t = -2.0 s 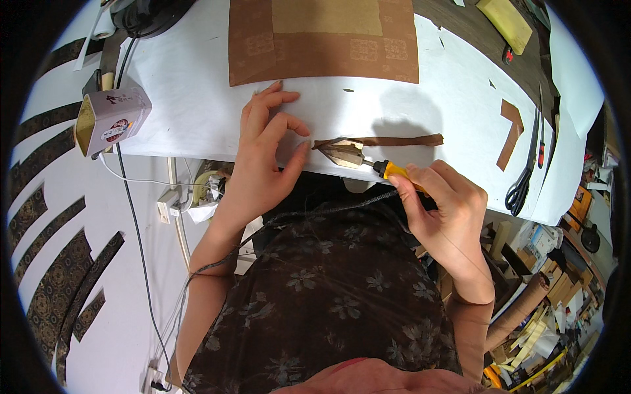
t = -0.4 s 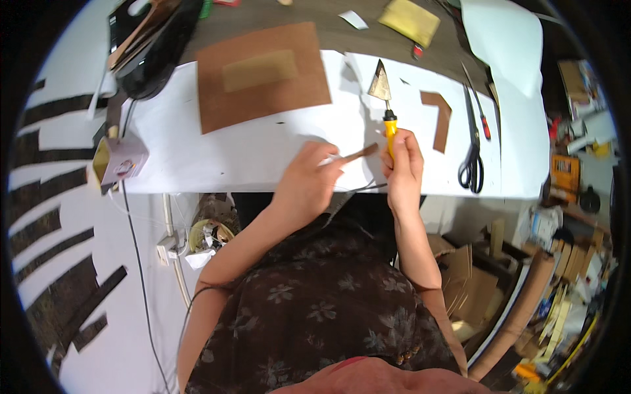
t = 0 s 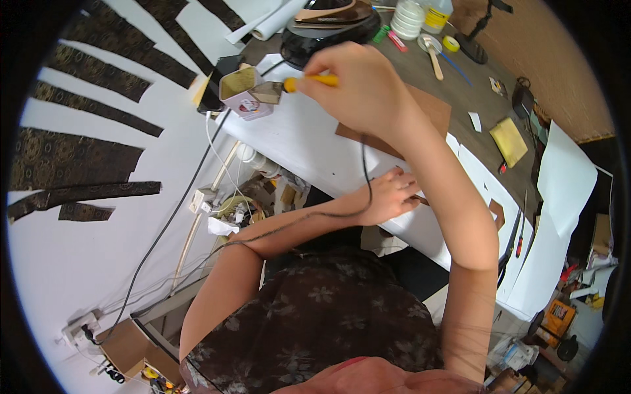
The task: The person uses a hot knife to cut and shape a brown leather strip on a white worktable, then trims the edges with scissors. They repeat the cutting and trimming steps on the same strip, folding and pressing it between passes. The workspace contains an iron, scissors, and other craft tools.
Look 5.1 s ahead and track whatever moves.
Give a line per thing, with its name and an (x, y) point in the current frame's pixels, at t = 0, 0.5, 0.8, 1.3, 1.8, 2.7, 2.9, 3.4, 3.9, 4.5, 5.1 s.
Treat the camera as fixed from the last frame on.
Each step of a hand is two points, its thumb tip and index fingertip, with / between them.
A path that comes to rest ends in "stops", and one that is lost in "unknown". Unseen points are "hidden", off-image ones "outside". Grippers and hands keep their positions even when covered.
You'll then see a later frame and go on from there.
yellow-handled hot knife with triangular tip: (290, 86) (243, 76) (250, 74) stops
narrow straight brown strip: (419, 199) (388, 200) (421, 205) (432, 225) (428, 227) (433, 233) (433, 233) (428, 227) (419, 221) (418, 228) (416, 229)
left hand: (405, 208)/(416, 199) (402, 232)/(413, 217) (411, 247)/(419, 220) (404, 222)/(424, 210) (423, 205)/(426, 200) (418, 208)/(424, 195) (421, 206)/(426, 199) (423, 210)/(416, 214) (420, 194)/(412, 196) (426, 199)/(430, 195) (398, 229)/(423, 212)
right hand: (294, 83)/(309, 74) (249, 86)/(260, 82) (476, 137)/(473, 132) (425, 207)/(435, 198) (422, 214)/(431, 197) (426, 215)/(417, 219) (425, 216)/(418, 217) (420, 215)/(416, 216) (419, 222)/(412, 228) (409, 239)/(403, 249) (407, 240)/(401, 249)

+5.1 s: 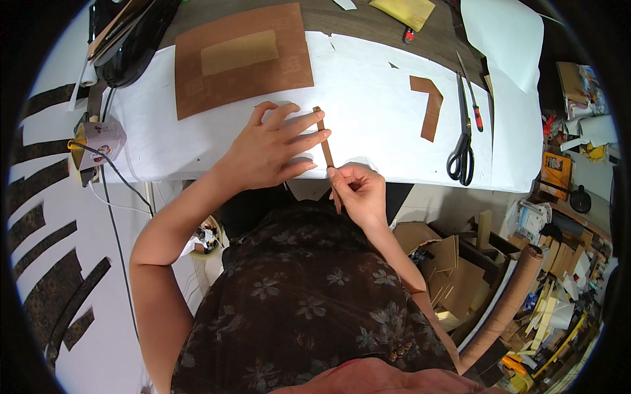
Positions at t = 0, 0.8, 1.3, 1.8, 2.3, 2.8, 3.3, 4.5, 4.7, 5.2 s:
left hand: (309, 167)/(327, 133) (308, 181)/(330, 135) (309, 183)/(330, 135) (311, 181)/(328, 135) (307, 182)/(331, 137) (308, 183)/(330, 136) (312, 182)/(329, 136) stops
right hand: (329, 171)/(329, 183) (322, 109)/(321, 104) (327, 107)/(322, 105) (323, 104)/(321, 102) (328, 107)/(328, 102) (327, 106)/(324, 106) (327, 106)/(323, 98) (321, 94)/(331, 92) (344, 96)/(348, 96) (338, 100)/(339, 98)

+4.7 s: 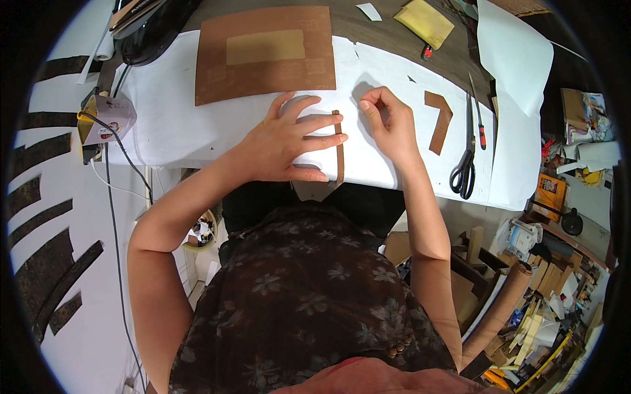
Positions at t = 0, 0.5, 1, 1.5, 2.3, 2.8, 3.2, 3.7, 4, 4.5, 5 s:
yellow-handled hot knife with triangular tip: (85, 117) (85, 117) (85, 117) (85, 117) (85, 117) (85, 117) (85, 117) (85, 117) (92, 118) outside (399, 148)
left hand: (324, 181)/(345, 140) (324, 178)/(345, 141) (322, 183)/(346, 142) (323, 184)/(347, 141) (326, 180)/(346, 140) (325, 179)/(346, 141) (323, 178)/(344, 140) (336, 176)/(349, 138) (341, 172)/(354, 137) (326, 177)/(350, 140) (318, 185)/(341, 150)
right hand: (361, 102)/(364, 103) (355, 106)/(356, 104) (342, 109)/(340, 106) (346, 108)/(340, 101) (347, 109)/(339, 104) (344, 113)/(339, 103) (345, 95)/(345, 89) (83, 119)/(87, 92) (88, 116)/(96, 100) (548, 53)/(526, 45) (411, 152)/(416, 151)

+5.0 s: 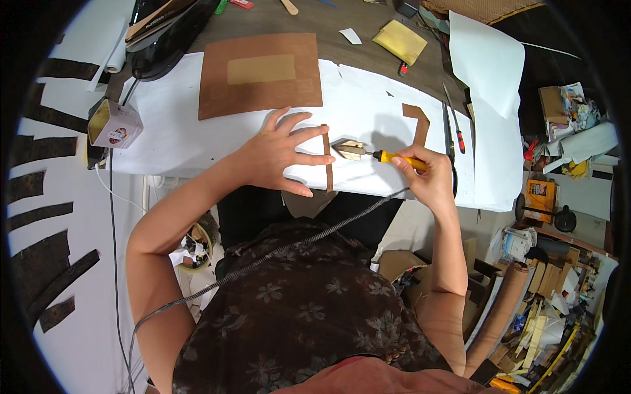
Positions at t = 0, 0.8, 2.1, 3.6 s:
yellow-handled hot knife with triangular tip: (382, 157) (370, 143) (371, 149) (377, 145)
left hand: (310, 195)/(329, 162) (310, 198)/(330, 164) (310, 199)/(333, 163) (297, 144)/(322, 124)
right hand: (393, 159)/(398, 159) (377, 144)/(386, 147) (376, 146)/(387, 151) (386, 144)/(394, 148)

